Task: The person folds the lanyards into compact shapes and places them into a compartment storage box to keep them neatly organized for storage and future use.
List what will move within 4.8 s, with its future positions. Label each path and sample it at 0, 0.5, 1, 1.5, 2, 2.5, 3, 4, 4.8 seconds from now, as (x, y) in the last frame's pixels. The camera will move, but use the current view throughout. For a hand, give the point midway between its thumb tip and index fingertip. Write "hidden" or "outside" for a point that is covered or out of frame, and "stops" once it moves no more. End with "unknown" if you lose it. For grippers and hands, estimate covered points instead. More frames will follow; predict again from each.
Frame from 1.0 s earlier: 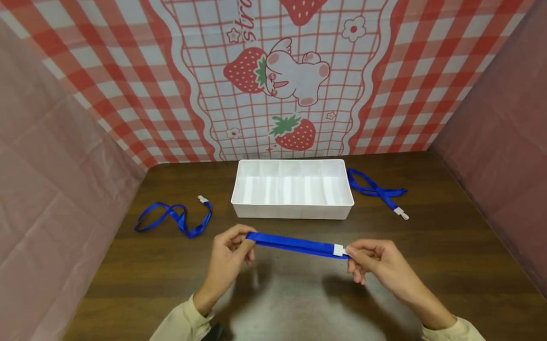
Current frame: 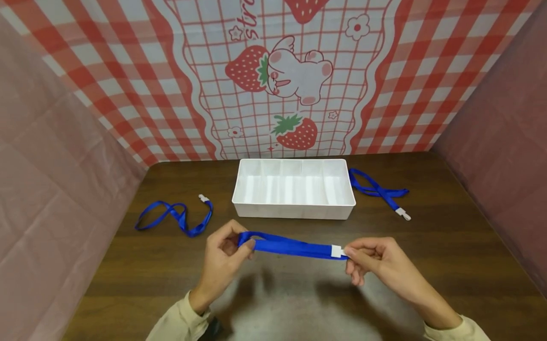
blue lanyard with white clip: (292, 246) (303, 254) (312, 249) (322, 258) (326, 265) (323, 255) (316, 247) (313, 240) (309, 240)
left hand: (257, 241) (258, 260) (269, 264) (290, 298) (302, 305) (309, 299) (296, 287) (292, 260) (277, 262)
right hand: (350, 254) (355, 251) (367, 240) (363, 223) (358, 221) (351, 215) (350, 206) (353, 215) (352, 215)

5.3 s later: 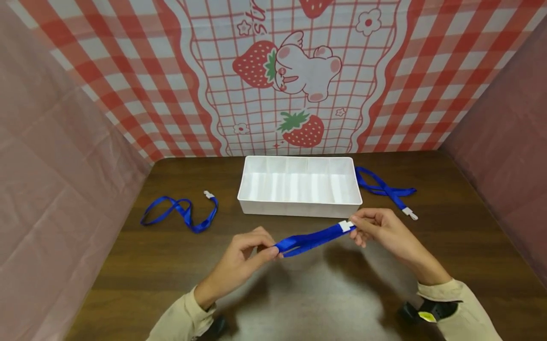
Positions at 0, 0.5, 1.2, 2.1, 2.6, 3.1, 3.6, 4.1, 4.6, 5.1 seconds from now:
blue lanyard with white clip: (314, 240) (313, 241) (311, 233) (308, 250) (308, 248) (306, 256) (308, 247) (319, 244) stops
left hand: (285, 251) (287, 255) (284, 235) (315, 242) (322, 233) (325, 238) (320, 244) (314, 248) stops
right hand: (354, 222) (356, 223) (348, 224) (332, 230) (325, 233) (323, 238) (329, 237) (342, 236) (343, 238) (338, 234)

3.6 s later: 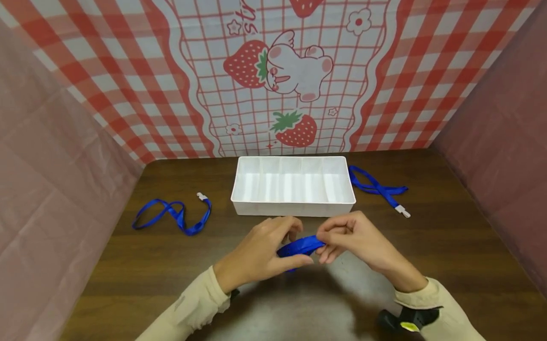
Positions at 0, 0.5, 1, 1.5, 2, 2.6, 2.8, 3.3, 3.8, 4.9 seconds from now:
blue lanyard with white clip: (302, 247) (313, 244) (316, 245) (314, 242) (318, 243) (309, 238) (308, 236) (300, 248) (295, 248) (289, 239)
left hand: (314, 244) (308, 248) (307, 251) (307, 248) (313, 251) (309, 250) (306, 240) (306, 248) (301, 251) (293, 241)
right hand: (323, 237) (335, 235) (337, 238) (332, 233) (332, 223) (318, 219) (319, 218) (308, 229) (301, 232) (294, 246)

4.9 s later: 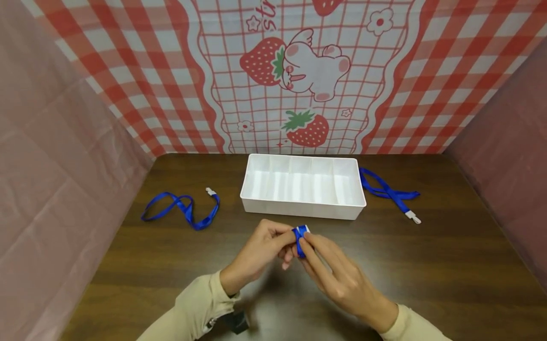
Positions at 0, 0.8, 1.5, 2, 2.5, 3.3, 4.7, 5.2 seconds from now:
blue lanyard with white clip: (301, 240) (320, 234) (322, 252) (315, 253) (331, 193) (339, 180) (342, 190) (342, 190)
left hand: (304, 242) (319, 237) (321, 253) (318, 253) (284, 198) (276, 202) stops
right hand: (307, 247) (328, 231) (328, 249) (330, 258) (346, 203) (348, 184) (389, 182) (406, 201)

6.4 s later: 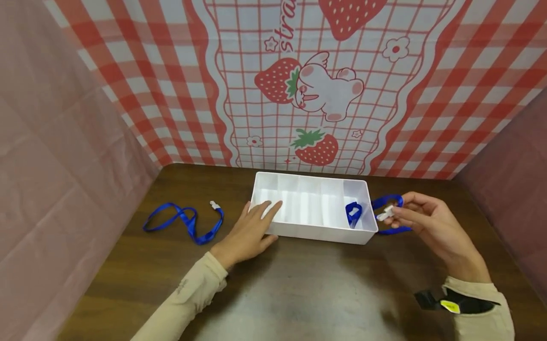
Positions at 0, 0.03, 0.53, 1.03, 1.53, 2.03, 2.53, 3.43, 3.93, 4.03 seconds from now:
blue lanyard with white clip: (390, 213) (388, 213) (364, 225) (326, 256) (331, 270) (330, 266) (319, 264) (325, 251) (330, 244) (326, 243)
left hand: (284, 217) (285, 216) (312, 235) (310, 259) (297, 273) (292, 269) (286, 266) (266, 247) (262, 242) (261, 243)
right hand: (399, 209) (396, 209) (346, 230) unknown

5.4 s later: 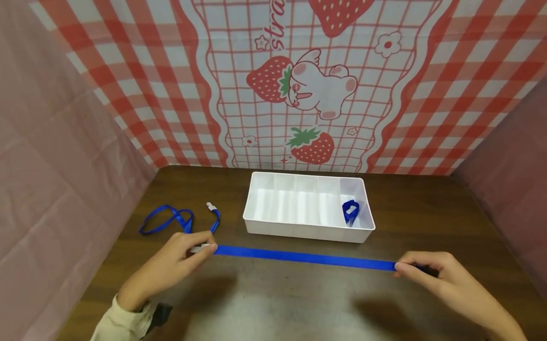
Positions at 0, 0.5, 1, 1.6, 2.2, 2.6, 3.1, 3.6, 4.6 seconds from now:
blue lanyard with white clip: (303, 258) (303, 257) (301, 255) (291, 258) (294, 278) (292, 277) (291, 268) (298, 268) (311, 285)
left hand: (221, 251) (211, 249) (211, 240) (194, 254) (196, 274) (196, 275) (196, 261) (218, 252) (273, 271)
right hand: (401, 270) (416, 268) (415, 265) (406, 264) (403, 268) (404, 268) (403, 267) (406, 265) (388, 273)

